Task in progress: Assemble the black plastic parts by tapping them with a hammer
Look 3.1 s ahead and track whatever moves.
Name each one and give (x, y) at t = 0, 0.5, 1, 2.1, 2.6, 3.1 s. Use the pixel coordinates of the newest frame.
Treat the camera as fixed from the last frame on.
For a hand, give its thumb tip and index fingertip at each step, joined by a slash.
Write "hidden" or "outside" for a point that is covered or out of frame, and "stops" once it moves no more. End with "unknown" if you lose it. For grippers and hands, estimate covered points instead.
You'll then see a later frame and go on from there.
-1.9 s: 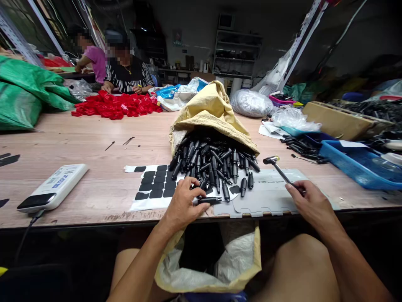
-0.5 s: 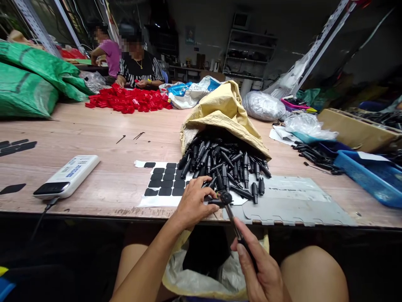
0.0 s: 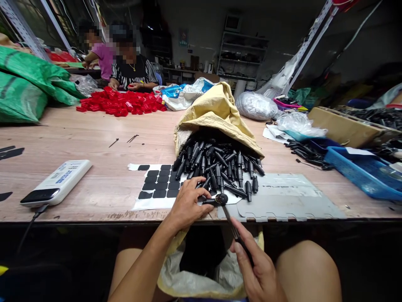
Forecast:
small hammer with black handle: (234, 229) (254, 222) (257, 220) (253, 217) (255, 218) (243, 218)
black plastic part: (212, 201) (214, 197) (214, 203) (187, 192) (221, 203) (218, 200)
left hand: (208, 205)/(211, 199) (211, 199)/(211, 199) (209, 206)/(211, 201) (187, 196)/(185, 191) (218, 206)/(219, 203) (215, 204)/(216, 198)
right hand: (238, 244)/(232, 219) (257, 236)/(255, 216) (256, 233)/(256, 215) (256, 232)/(254, 214) (259, 232)/(256, 214) (248, 240)/(245, 217)

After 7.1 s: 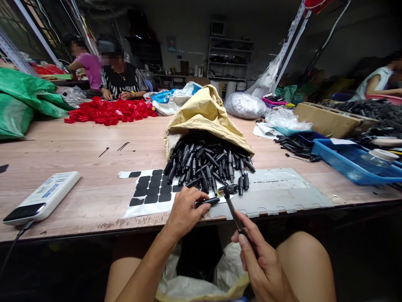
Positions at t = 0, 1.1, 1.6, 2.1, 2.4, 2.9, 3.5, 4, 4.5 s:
small hammer with black handle: (238, 221) (226, 222) (230, 225) (240, 221) (245, 219) stops
black plastic part: (208, 201) (207, 202) (206, 204) (207, 202) (206, 201) (207, 201) (222, 260) hidden hidden
left hand: (208, 204)/(210, 200) (207, 207)/(210, 203) (207, 206)/(210, 202) (207, 205)/(209, 201) (208, 201)/(210, 201) (204, 196)/(198, 210) (217, 258)/(216, 262) (202, 207)/(203, 206) (191, 188)/(190, 185)
right hand: (241, 238)/(239, 213) (235, 243)/(228, 215) (238, 243)/(231, 217) unknown

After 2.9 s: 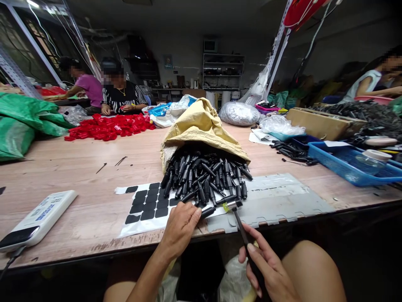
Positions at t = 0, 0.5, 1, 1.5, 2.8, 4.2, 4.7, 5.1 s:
small hammer with black handle: (243, 235) (243, 235) (243, 235) (243, 234) (228, 233) (230, 234) (247, 233) (247, 233)
black plastic part: (205, 214) (223, 280) hidden hidden hidden hidden hidden hidden
black plastic part: (190, 195) (190, 195) (190, 195) (187, 197) (205, 215) (205, 212) (208, 208) (207, 209)
left hand: (201, 208)/(196, 225) (217, 278)/(217, 283) (198, 221)/(200, 219) (188, 201)/(187, 198) (204, 218)/(204, 214) (202, 219)/(205, 213) (202, 211)/(205, 211) (200, 205)/(195, 220)
right hand: (250, 240)/(244, 225) (249, 243)/(244, 226) (248, 242)/(243, 226) (248, 241)/(243, 225) (233, 249)/(228, 224) (235, 251)/(229, 224) (252, 247)/(248, 226) unknown

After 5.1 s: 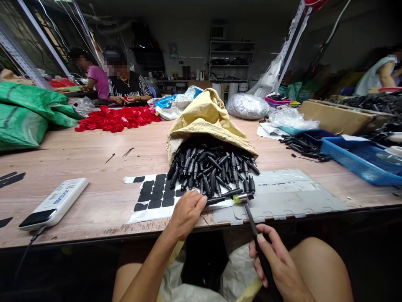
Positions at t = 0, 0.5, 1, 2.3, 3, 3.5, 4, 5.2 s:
small hammer with black handle: (253, 226) (254, 227) (253, 227) (253, 228) (253, 228) (245, 229) (236, 230) (248, 230)
black plastic part: (214, 200) (218, 223) hidden hidden hidden hidden hidden hidden
black plastic part: (201, 185) (201, 185) (201, 185) (201, 190) (214, 204) (213, 205) (212, 207) (215, 205)
left hand: (207, 196)/(201, 211) (213, 212)/(199, 228) (218, 239)/(213, 237) (200, 195)/(201, 188) (212, 211)/(214, 202) (210, 210)/(212, 204) (212, 212)/(212, 205) (210, 199)/(208, 209)

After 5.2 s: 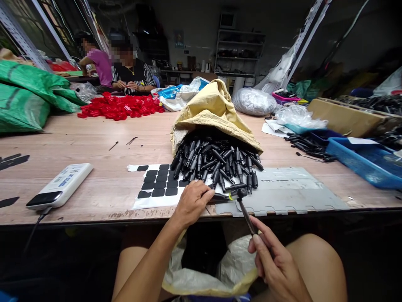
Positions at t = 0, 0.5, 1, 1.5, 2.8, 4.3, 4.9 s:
black plastic part: (218, 196) (218, 196) (222, 220) hidden hidden hidden hidden
black plastic part: (215, 178) (215, 178) (215, 178) (215, 178) (213, 197) (212, 190) (219, 242)
left hand: (213, 190)/(210, 201) (211, 185)/(207, 201) (223, 214)/(213, 220) (222, 213)/(218, 211) (213, 201)/(215, 197) (207, 184)/(208, 202) (220, 249)/(218, 245)
right hand: (253, 236)/(250, 217) (255, 228)/(247, 224) (255, 228)/(246, 227) (254, 227)/(244, 227) unknown

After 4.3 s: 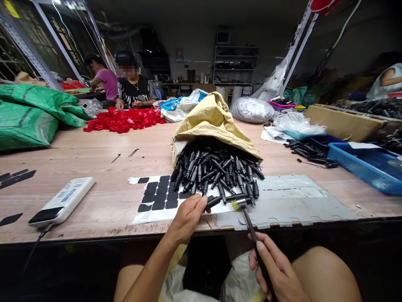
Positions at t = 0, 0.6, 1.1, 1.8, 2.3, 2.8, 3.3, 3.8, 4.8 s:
small hammer with black handle: (251, 231) (252, 233) (252, 233) (253, 234) (253, 236) (250, 233) (235, 235) (240, 233) (254, 233)
black plastic part: (212, 202) (221, 259) hidden hidden hidden hidden hidden hidden hidden
black plastic part: (222, 192) (222, 192) (222, 192) (213, 193) (218, 199) (216, 209) (213, 210) (213, 209) (217, 213)
left hand: (207, 196)/(209, 214) (223, 267)/(221, 262) (223, 198)/(220, 199) (215, 196)/(211, 193) (216, 203)/(216, 200) (217, 213)/(218, 209) (213, 215)/(215, 210) (214, 215)/(215, 210) (214, 203)/(207, 221)
right hand: (255, 242)/(248, 238) (255, 239)/(246, 241) (255, 239)/(246, 241) (256, 239)/(246, 241) (256, 240)/(246, 242) (253, 252)/(249, 233) (240, 255)/(235, 228) (248, 251)/(242, 227) (260, 242)/(250, 244)

